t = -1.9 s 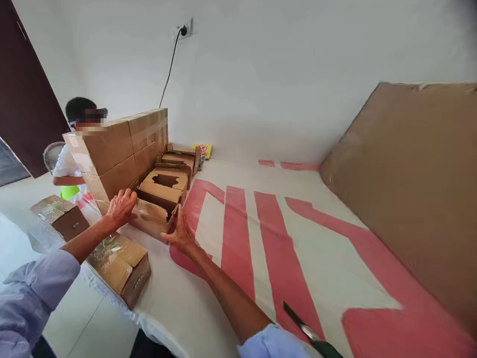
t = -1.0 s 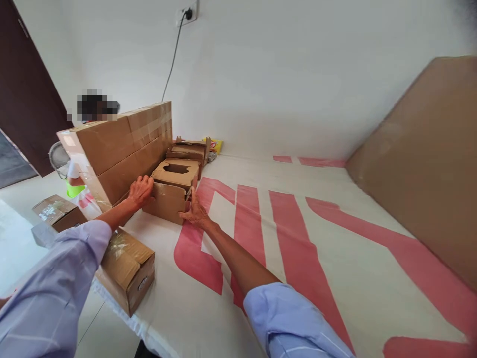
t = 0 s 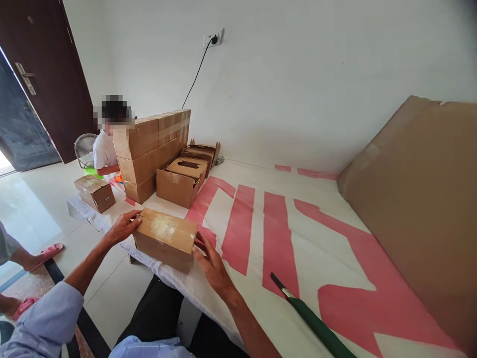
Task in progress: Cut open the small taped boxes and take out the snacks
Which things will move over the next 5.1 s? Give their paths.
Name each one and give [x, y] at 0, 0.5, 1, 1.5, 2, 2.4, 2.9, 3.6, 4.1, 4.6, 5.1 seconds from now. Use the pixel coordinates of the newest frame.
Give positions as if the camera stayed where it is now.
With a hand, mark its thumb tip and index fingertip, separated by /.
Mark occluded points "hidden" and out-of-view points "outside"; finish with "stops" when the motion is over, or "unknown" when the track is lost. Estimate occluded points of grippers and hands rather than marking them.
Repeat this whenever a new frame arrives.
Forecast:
small taped cardboard box: [165, 240] [193, 249] [195, 250] [196, 249] [197, 252] [197, 253] [197, 253] [197, 253] [199, 253] [201, 254] [204, 260]
green utility knife: [313, 320] [313, 320] [313, 320] [313, 317] [289, 262] [217, 235] [211, 234] [202, 231] [205, 230] [203, 234] [210, 238]
left hand: [141, 219]/[144, 214] [163, 232]/[162, 230] [162, 235]/[169, 227] [167, 229]/[169, 230] [169, 236]/[172, 231] [167, 242]/[174, 230] [167, 242]/[177, 231] [167, 243]/[178, 230] [167, 244]/[179, 233] [166, 243]/[176, 232] [171, 243]/[182, 237]
right hand: [194, 246]/[194, 230] [231, 257]/[223, 241] [247, 263]/[237, 255] [313, 326]/[317, 327] [288, 263]/[290, 279] [212, 235]/[218, 246] [206, 232]/[211, 243] [201, 230]/[211, 240] [209, 229]/[219, 239] [206, 234]/[215, 240] [217, 237]/[226, 248]

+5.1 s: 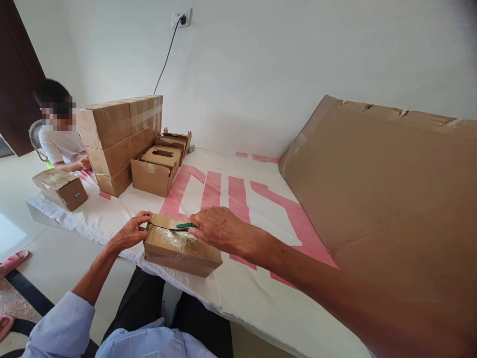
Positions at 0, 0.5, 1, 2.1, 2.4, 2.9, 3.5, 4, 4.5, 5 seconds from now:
small taped cardboard box: [182, 247] [188, 250] [192, 247] [192, 246] [190, 244] [190, 239] [182, 235] [185, 240] [191, 240] [191, 240]
green utility knife: [186, 226] [215, 233] [232, 231] [267, 261] [274, 267] [284, 292] stops
left hand: [151, 236]/[161, 228] [153, 236]/[164, 231] [155, 239]/[166, 229] [157, 238]/[168, 220] [161, 236]/[168, 221] [164, 246]/[166, 211] [158, 254]/[159, 208] [164, 228]/[165, 213] [149, 230]/[158, 220] [163, 224]/[165, 221]
right hand: [193, 225]/[201, 233] [218, 234]/[230, 244] [232, 231]/[243, 244] unknown

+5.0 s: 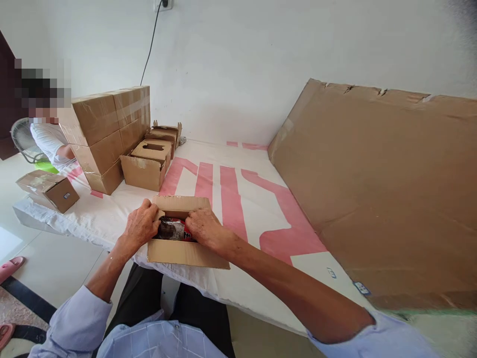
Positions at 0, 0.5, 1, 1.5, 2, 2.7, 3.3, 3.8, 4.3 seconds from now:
small taped cardboard box: [183, 234] [190, 238] [185, 246] [185, 246] [185, 246] [185, 246] [185, 246] [185, 246] [182, 239]
red snack packet: [176, 230] [189, 226] [201, 218] [170, 196] [175, 195] [174, 197] [174, 195] [176, 196] [180, 170]
left hand: [155, 220]/[157, 217] [161, 232]/[157, 212] [170, 217]/[173, 199] [164, 198]/[168, 200] [164, 206]/[168, 203] [162, 203]/[160, 203] [163, 205]/[160, 203] [166, 208]/[165, 207] [160, 259]/[159, 261]
right hand: [196, 227]/[193, 231] [205, 216]/[202, 221] [204, 195]/[203, 199] [181, 202]/[180, 200] [185, 201]/[185, 203] [186, 201]/[185, 202] [188, 199]/[186, 203] [191, 201]/[187, 203] [199, 170]/[198, 178]

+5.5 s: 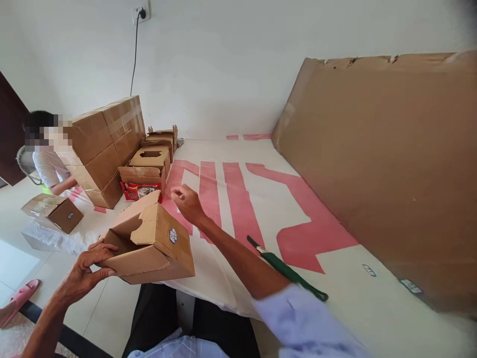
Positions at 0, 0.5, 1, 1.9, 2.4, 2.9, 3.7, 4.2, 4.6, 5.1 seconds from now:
small taped cardboard box: [148, 245] [177, 249] [176, 253] [172, 254] [171, 254] [171, 254] [192, 258] [194, 262] stops
small blue and white sticker: [173, 236] [208, 253] [205, 258] [206, 263] [205, 264] [207, 265] [209, 260] [206, 261] [204, 266] [183, 285]
left hand: [117, 269]/[117, 268] [143, 265]/[144, 261] [145, 269]/[144, 265] [144, 270]/[142, 268] [141, 269]/[141, 267] [141, 269]/[141, 267] [167, 278]/[168, 282] [172, 285]/[178, 285] [168, 286]/[181, 287] [168, 287]/[181, 286]
right hand: [173, 195]/[168, 198] [211, 264]/[216, 256] [213, 259]/[208, 254] [212, 261]/[211, 261] [212, 265]/[213, 266] [215, 264]/[218, 269] [219, 256]/[216, 263] [207, 254]/[208, 261] [204, 257]/[206, 266] [199, 253]/[198, 262]

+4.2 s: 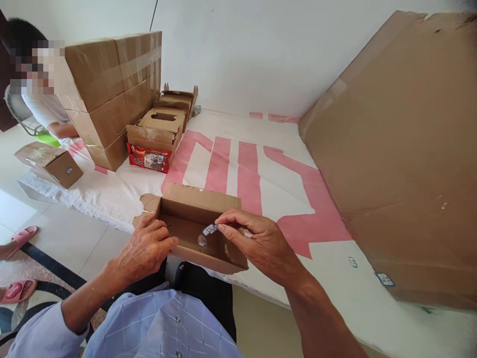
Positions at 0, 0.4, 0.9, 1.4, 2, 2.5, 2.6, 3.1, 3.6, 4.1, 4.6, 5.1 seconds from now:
small taped cardboard box: [196, 229] [197, 230] [195, 229] [190, 225] [193, 221] [183, 217] [193, 217] [209, 202] [222, 202] [225, 201] stops
small blue and white sticker: [209, 230] [206, 233] [181, 248] stops
small blue and white sticker: hidden hidden hidden hidden [159, 220] [178, 231] [189, 234] [222, 225] [226, 218] [229, 217] [225, 219] [228, 222]
left hand: [170, 246]/[175, 247] [166, 247]/[178, 249] [166, 248]/[179, 248] [167, 248]/[176, 234] [148, 214]/[171, 213] [174, 209]/[176, 214] [185, 214]/[185, 220] [226, 209]/[218, 213] [245, 207]/[231, 206] stops
right hand: [216, 222]/[213, 230] [211, 226]/[210, 234] [207, 221]/[203, 229] [208, 241]/[200, 251] [228, 220]/[219, 223] [205, 184]/[197, 184] [217, 180]/[210, 177] [234, 231]/[229, 221] [228, 226]/[228, 212] [233, 225]/[230, 217] [231, 221]/[229, 218] [237, 224]/[231, 227]

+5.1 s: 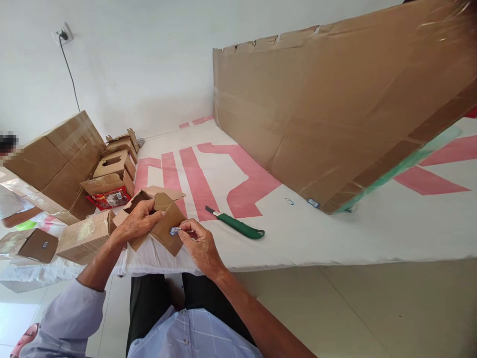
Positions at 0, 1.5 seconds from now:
small taped cardboard box: [157, 219] [167, 251]
small blue and white sticker: [174, 231] [163, 259]
left hand: [168, 215]/[164, 217] [148, 267]/[147, 274]
right hand: [178, 229]/[178, 234] [169, 237]/[172, 240]

